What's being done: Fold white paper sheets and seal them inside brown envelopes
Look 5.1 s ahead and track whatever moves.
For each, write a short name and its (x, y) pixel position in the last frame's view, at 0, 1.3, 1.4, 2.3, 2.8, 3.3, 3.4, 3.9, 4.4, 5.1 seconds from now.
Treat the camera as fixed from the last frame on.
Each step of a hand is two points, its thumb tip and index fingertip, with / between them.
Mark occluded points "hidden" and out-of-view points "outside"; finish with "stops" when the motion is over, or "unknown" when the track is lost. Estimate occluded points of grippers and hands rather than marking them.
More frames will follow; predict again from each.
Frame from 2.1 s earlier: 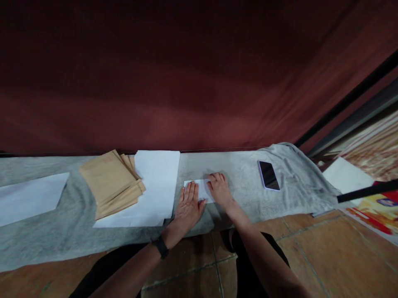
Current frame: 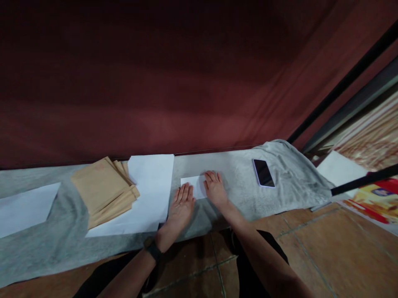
folded white paper sheet: (197, 188) (196, 186) (197, 186) (196, 190) (200, 174) (200, 182) stops
left hand: (193, 198)/(192, 187) (193, 195)/(193, 182) (193, 193)/(190, 181) (186, 182)/(186, 183) (185, 176)/(189, 181) (191, 184)/(188, 181) (191, 185)/(188, 178) (187, 186)/(186, 176) (185, 187)/(185, 183) (199, 190)/(192, 178)
right hand: (205, 182)/(202, 174) (197, 196)/(197, 184) (199, 196)/(201, 183) (197, 204)/(200, 185) (213, 176)/(213, 178) (212, 178)/(212, 170) (212, 179)/(213, 168) (194, 191)/(195, 179) (203, 188)/(208, 176) (213, 185)/(215, 175)

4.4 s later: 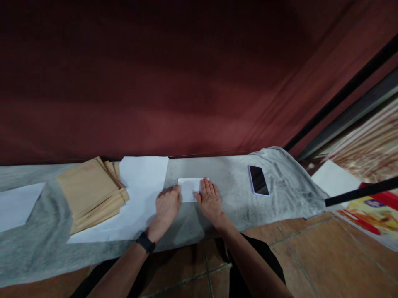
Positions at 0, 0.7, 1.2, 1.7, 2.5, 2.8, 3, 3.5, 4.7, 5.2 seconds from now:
left hand: (178, 193)/(179, 188) (193, 197)/(186, 184) (191, 198)/(187, 184) (191, 200)/(185, 187) (183, 204)/(192, 194) (181, 204)/(190, 195) (182, 199)/(185, 198) (181, 187)/(178, 181) (187, 196)/(189, 185) (190, 197)/(184, 183)
right hand: (197, 194)/(203, 182) (207, 192)/(210, 181) (195, 198)/(198, 185) (206, 189)/(208, 178) (195, 202)/(195, 186) (196, 204)/(196, 187) (200, 199)/(197, 184) (207, 181)/(205, 184) (195, 193)/(198, 182) (201, 192)/(206, 181)

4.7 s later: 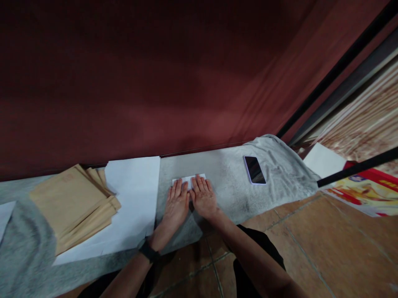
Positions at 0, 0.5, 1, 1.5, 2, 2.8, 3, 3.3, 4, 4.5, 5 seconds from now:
left hand: (184, 195)/(184, 184) (187, 195)/(179, 182) (189, 196)/(181, 182) (189, 198)/(181, 183) (186, 202)/(182, 187) (200, 213)/(198, 197) (199, 213)/(198, 199) (200, 214)/(196, 196) (178, 187)/(179, 178) (179, 181)/(179, 181) (178, 197)/(182, 200)
right hand: (191, 192)/(193, 179) (198, 190)/(202, 178) (200, 191)/(202, 178) (197, 193)/(199, 180) (203, 192)/(204, 179) (190, 192)/(189, 182) unknown

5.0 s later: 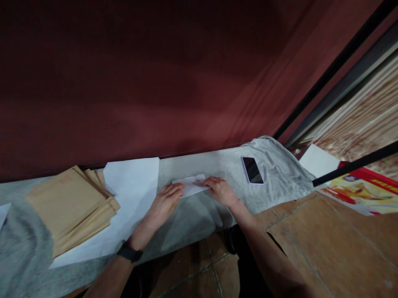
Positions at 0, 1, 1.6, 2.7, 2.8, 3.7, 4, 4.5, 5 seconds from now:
left hand: (177, 197)/(182, 199) (185, 205)/(191, 195) (187, 202)/(190, 187) (187, 209)/(190, 193) (188, 210)/(189, 193) (186, 199)/(187, 186) (186, 196)/(181, 183) (187, 199)/(179, 185) (194, 215)/(189, 195)
right hand: (211, 188)/(202, 187) (195, 184)/(192, 177) (184, 194)/(181, 185) (188, 204)/(187, 189) (187, 205)/(188, 190) (189, 196)/(189, 185) (192, 193)/(195, 180) (199, 190)/(201, 177) (204, 188)/(207, 175)

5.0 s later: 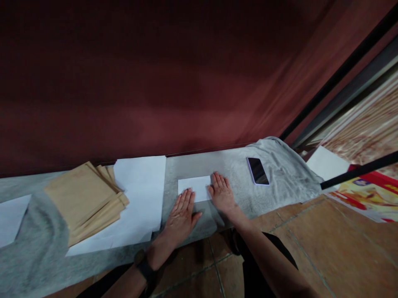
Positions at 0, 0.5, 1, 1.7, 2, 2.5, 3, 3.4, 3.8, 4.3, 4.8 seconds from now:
left hand: (199, 213)/(195, 194) (196, 213)/(196, 196) (199, 206)/(195, 192) (199, 197)/(190, 182) (196, 199)/(195, 185) (197, 200)/(197, 185) (192, 204)/(191, 191) (184, 199)/(189, 197) (183, 185)/(182, 186) (186, 196)/(182, 183) (182, 199)/(180, 190)
right hand: (210, 187)/(212, 175) (196, 208)/(196, 191) (204, 206)/(204, 189) (205, 206)/(205, 190) (199, 199)/(200, 187) (198, 195)/(199, 181) (208, 193)/(210, 179) (208, 200)/(204, 188) (211, 184)/(211, 190) (212, 183)/(211, 181) (207, 183)/(205, 175)

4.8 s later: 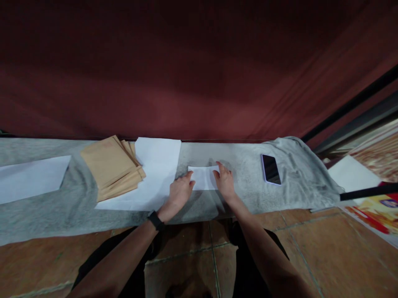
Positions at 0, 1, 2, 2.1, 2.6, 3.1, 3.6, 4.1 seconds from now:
left hand: (192, 182)/(191, 173) (203, 187)/(204, 173) (201, 186)/(201, 172) (200, 185)/(200, 172) (202, 186)/(197, 172) (202, 186)/(203, 173) (204, 188)/(200, 173) (202, 186)/(197, 171)
right hand: (217, 172)/(216, 164) (205, 182)/(207, 171) (205, 183)/(206, 173) (204, 184)/(206, 172) (206, 185)/(211, 171) (207, 184)/(210, 170) (209, 183)/(213, 170) (214, 179)/(217, 168)

